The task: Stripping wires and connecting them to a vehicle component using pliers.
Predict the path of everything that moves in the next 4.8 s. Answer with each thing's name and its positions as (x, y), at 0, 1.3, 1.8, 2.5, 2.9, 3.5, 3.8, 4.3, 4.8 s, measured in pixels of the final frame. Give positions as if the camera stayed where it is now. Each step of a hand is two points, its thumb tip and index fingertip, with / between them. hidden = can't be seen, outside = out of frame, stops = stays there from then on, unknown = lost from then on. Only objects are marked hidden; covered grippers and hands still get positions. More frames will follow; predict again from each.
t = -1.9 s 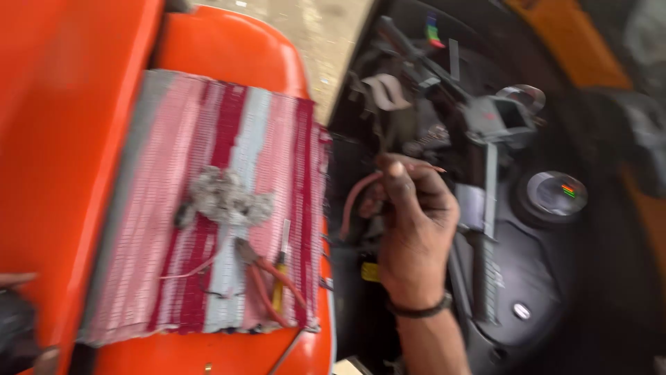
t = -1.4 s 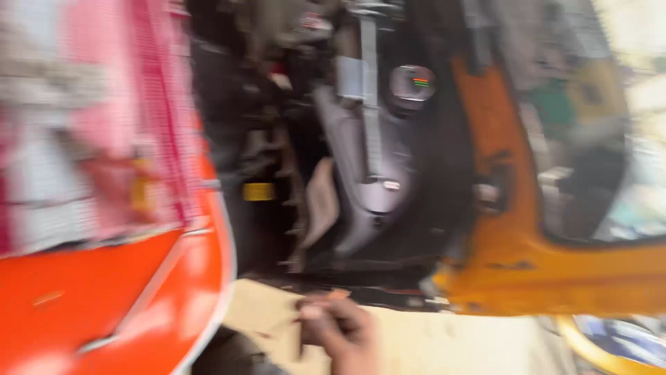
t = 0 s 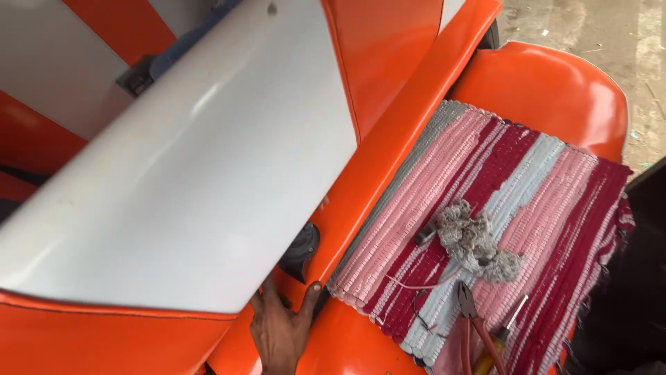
round black vehicle horn: (300, 250) hidden outside outside outside outside outside outside outside
thick pink wire with spade connector: hidden outside outside outside outside outside outside (531, 373) (533, 370)
right hand: (623, 309)/(604, 317) (547, 332)/(523, 338) outside outside outside outside outside outside/(484, 374) outside

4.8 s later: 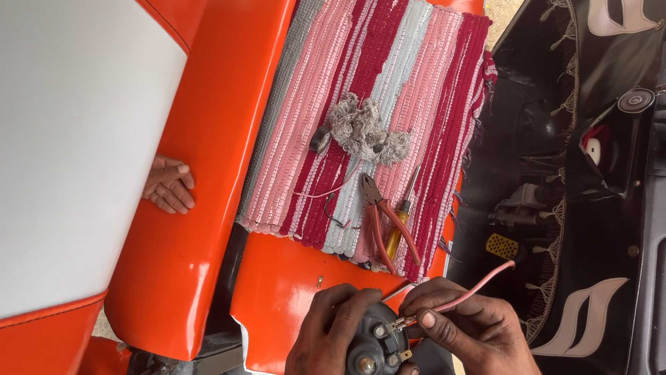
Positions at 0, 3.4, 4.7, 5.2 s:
thick pink wire with spade connector: (463, 298) (376, 279) (365, 258) (366, 267)
left hand: (411, 366)/(375, 293) (379, 341)/(373, 320) (361, 274)/(361, 267) (354, 274)/(364, 264)
right hand: (427, 313)/(412, 312) (405, 259)/(404, 246) (377, 250)/(367, 243) (387, 252)/(381, 265)

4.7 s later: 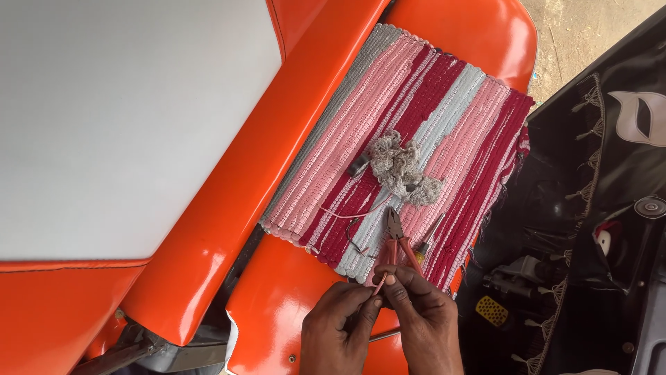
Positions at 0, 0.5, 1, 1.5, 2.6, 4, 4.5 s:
thick pink wire with spade connector: (379, 286) (376, 295) (372, 298) (361, 302) (351, 284) (378, 304) (379, 303)
red-handled pliers: (398, 245) (398, 245) (398, 245) (398, 245) (458, 326) (397, 317) (401, 316)
left hand: (375, 301)/(374, 293) (367, 299)/(376, 292) (363, 304)/(371, 304) (358, 306)/(357, 321) (343, 289)/(355, 293) (374, 306)/(373, 310) (379, 307)/(374, 306)
right hand: (392, 281)/(382, 273) (400, 286)/(389, 298) (381, 312)/(374, 291) (421, 292)/(411, 281) (475, 362)/(422, 309) (393, 326)/(396, 319) (391, 331)/(380, 335)

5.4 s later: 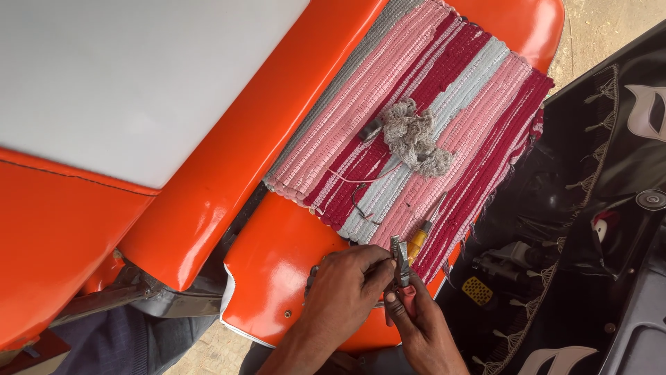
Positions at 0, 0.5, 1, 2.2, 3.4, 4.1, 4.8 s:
left hand: (392, 264)/(388, 269) (392, 265)/(384, 269) (388, 269)/(380, 265) (390, 263)/(383, 267) (387, 276)/(381, 267) (388, 260)/(380, 264) (429, 295)/(395, 295)
right hand: (391, 297)/(389, 279) (388, 294)/(384, 283) (399, 302)/(393, 306) (390, 298)/(389, 280) (395, 304)/(392, 309) (394, 296)/(386, 289) (397, 312)/(386, 293)

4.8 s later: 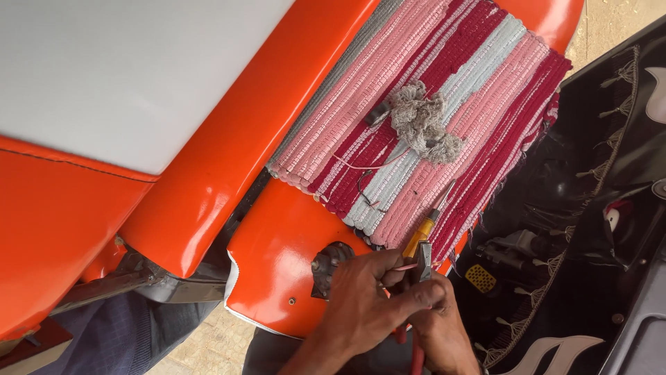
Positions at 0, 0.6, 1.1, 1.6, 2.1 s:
round black vehicle horn: (332, 268) (329, 263) (309, 196) (309, 220) (315, 196)
thick pink wire with spade connector: (404, 268) (425, 256) (413, 260) (400, 248) (389, 239)
red-handled pliers: (421, 283) (437, 284) (444, 288) (416, 287) (431, 253)
left hand: (439, 295)/(403, 293) (414, 234)/(417, 264) (405, 232)/(416, 243) (418, 234)/(410, 278) (363, 214)/(365, 225)
right hand: (403, 308)/(393, 289) (402, 306)/(411, 276) (408, 299)/(418, 259) (398, 298)/(400, 278) (414, 267)/(420, 256)

